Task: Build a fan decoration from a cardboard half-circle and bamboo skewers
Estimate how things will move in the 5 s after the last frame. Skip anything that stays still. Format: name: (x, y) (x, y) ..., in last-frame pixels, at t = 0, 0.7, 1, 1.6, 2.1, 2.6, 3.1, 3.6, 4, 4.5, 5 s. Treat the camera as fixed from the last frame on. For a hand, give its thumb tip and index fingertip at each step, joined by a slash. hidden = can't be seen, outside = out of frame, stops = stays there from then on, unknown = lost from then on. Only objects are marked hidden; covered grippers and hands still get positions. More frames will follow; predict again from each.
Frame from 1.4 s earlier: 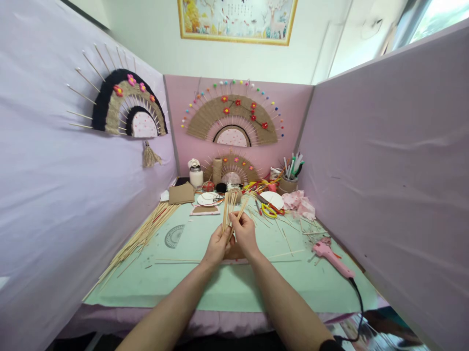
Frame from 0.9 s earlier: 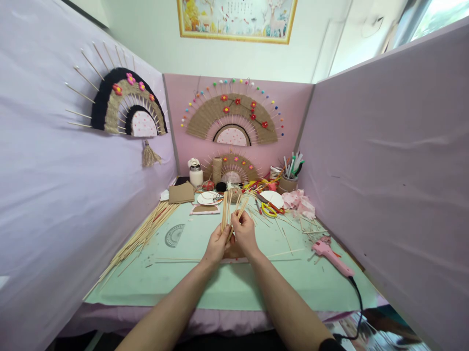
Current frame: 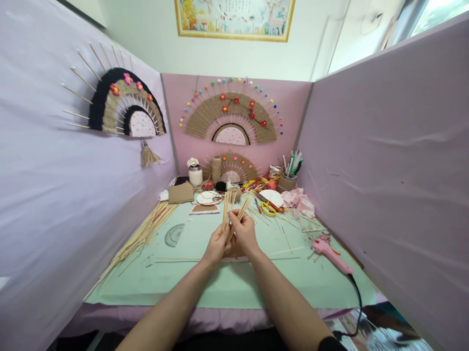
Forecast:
bunch of bamboo skewers: (239, 216) (237, 217) (237, 219) (237, 220) (237, 221) (236, 226) (236, 227) (227, 218) (223, 217) stops
left hand: (230, 224)/(232, 232) (230, 224)/(231, 232) (230, 224)/(232, 237) (230, 224)/(233, 239) (230, 225)/(235, 239) (233, 227)/(236, 242) (237, 241)/(237, 251) (232, 225)/(234, 230) (231, 223)/(230, 226) (228, 222)/(227, 225) (227, 222)/(226, 226)
right hand: (230, 212)/(230, 215) (233, 214)/(234, 215) (230, 212)/(229, 214) (232, 215)/(233, 216) (230, 213)/(230, 216) (227, 216)/(226, 224) (225, 222)/(222, 236) (231, 212)/(230, 217) stops

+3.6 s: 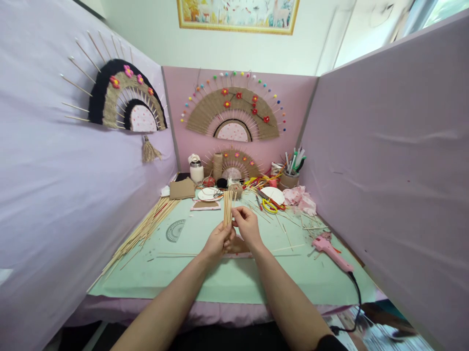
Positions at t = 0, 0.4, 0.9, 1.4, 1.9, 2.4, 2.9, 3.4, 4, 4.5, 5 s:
left hand: (233, 221)/(235, 227) (232, 220)/(231, 223) (229, 218)/(228, 222) (228, 218)/(227, 222) (227, 218)/(227, 223) (228, 219)/(227, 223) (231, 221)/(233, 224) (231, 221)/(233, 228) stops

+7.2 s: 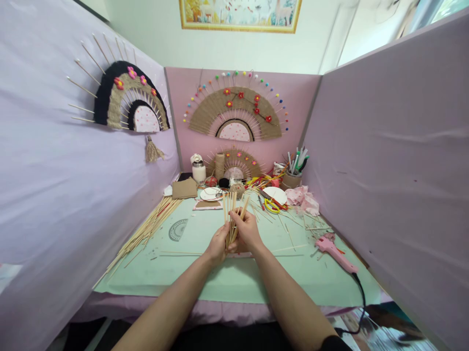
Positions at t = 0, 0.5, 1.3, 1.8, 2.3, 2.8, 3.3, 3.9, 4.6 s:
bunch of bamboo skewers: (236, 218) (234, 217) (229, 213) (234, 214) (238, 216) (240, 217) (269, 215) (248, 215) (247, 217)
left hand: (229, 220)/(237, 234) (229, 219)/(235, 233) (232, 219)/(234, 224) (235, 221)/(234, 224) (235, 221)/(235, 227) (236, 222)/(236, 234) (234, 220)/(238, 226) (235, 222)/(242, 232) (236, 223)/(239, 239)
right hand: (230, 211)/(232, 217) (232, 210)/(229, 212) (236, 209)/(236, 214) (236, 209)/(238, 209) (238, 208)/(239, 214) (233, 209)/(232, 214) (273, 198)/(266, 204) (235, 208)/(238, 214) (234, 210)/(236, 215)

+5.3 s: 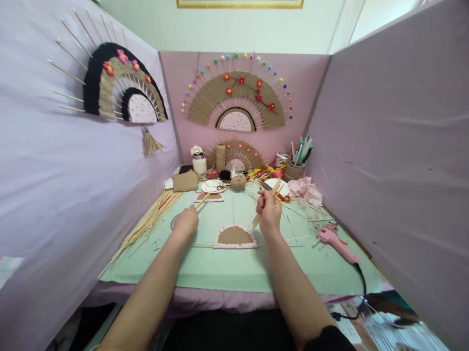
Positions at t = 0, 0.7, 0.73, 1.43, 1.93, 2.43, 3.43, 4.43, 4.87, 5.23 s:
bunch of bamboo skewers: (267, 204) (256, 214) (256, 214) (233, 197) (232, 196) (231, 194) (238, 196) (250, 201) (245, 197) (254, 218)
small bunch of bamboo skewers: (199, 206) (197, 217) stops
single bamboo skewer: hidden hidden hidden (263, 199) (260, 198) (259, 199) (259, 201) (265, 206) (267, 228) (266, 232)
left hand: (196, 212)/(196, 214) (261, 212)/(259, 219) (262, 214)/(259, 219) (239, 198)/(238, 203) (243, 200)/(240, 206) (247, 203)/(244, 203) (246, 203)/(247, 210) (256, 215)/(255, 219) (243, 211)/(245, 214) (254, 237)/(256, 228)
right hand: (264, 190)/(260, 193) (255, 191)/(249, 199) (255, 192)/(248, 199) (264, 193)/(264, 198) (273, 188)/(258, 201) (262, 191)/(241, 201) (259, 197)/(256, 198) (264, 207)/(266, 197) (272, 224)/(269, 223) (278, 231)/(277, 236)

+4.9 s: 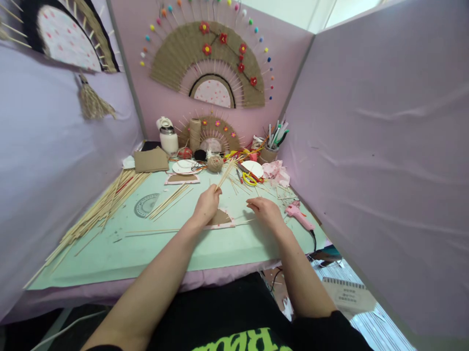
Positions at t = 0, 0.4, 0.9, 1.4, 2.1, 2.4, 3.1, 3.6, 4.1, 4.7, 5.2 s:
bunch of bamboo skewers: (224, 178) (233, 200) (234, 200) (237, 208) (236, 203) (236, 204) (237, 205) (237, 204) (227, 195) (188, 218) (188, 217)
single bamboo skewer: (245, 209) (244, 212) (239, 216) (238, 220) (248, 211) (249, 209) (250, 214) (250, 213) (253, 213) (247, 217) (240, 217)
left hand: (221, 194)/(223, 196) (233, 217)/(233, 209) (229, 215)/(231, 212) (229, 226)/(230, 220) (233, 221)/(229, 220) (232, 222)/(229, 222) (232, 222)/(229, 222) (232, 222)/(229, 222) (226, 209)/(223, 216) (205, 226)/(211, 235) (204, 225)/(210, 234)
right hand: (248, 204)/(245, 204) (253, 210)/(252, 215) (243, 215)/(237, 217) (243, 215)/(236, 220) (262, 201)/(257, 201) (275, 200)/(272, 200) (269, 202)/(266, 203) (265, 209)/(261, 209) (279, 204)/(276, 203) (255, 211)/(253, 215) (246, 214)/(244, 218)

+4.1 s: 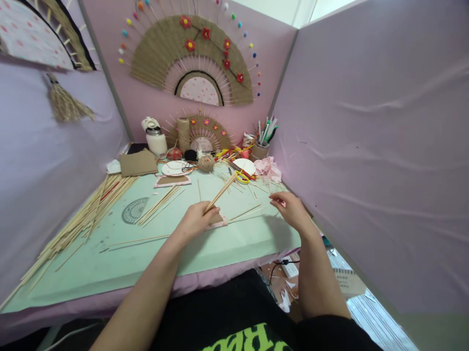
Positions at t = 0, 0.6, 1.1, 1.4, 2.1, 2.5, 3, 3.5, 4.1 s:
bunch of bamboo skewers: (218, 195) (178, 222) (178, 221) (179, 219) (236, 233) (237, 237) stops
single bamboo skewer: (245, 212) (240, 216) (233, 217) (225, 204) (211, 202) (206, 203) stops
pink-edged cardboard half-circle with skewers attached: (212, 219) (212, 219) (212, 219) (202, 219) (200, 222) stops
left hand: (218, 210)/(216, 216) (197, 229)/(204, 238) (195, 228)/(202, 237) (196, 227)/(203, 235) (215, 240)/(220, 239) (214, 242)/(220, 241) stops
right hand: (271, 201)/(268, 200) (247, 209)/(246, 213) (239, 212)/(237, 217) (231, 201)/(230, 203) (214, 202)/(215, 203) (211, 201)/(211, 203) (209, 203)/(209, 204) stops

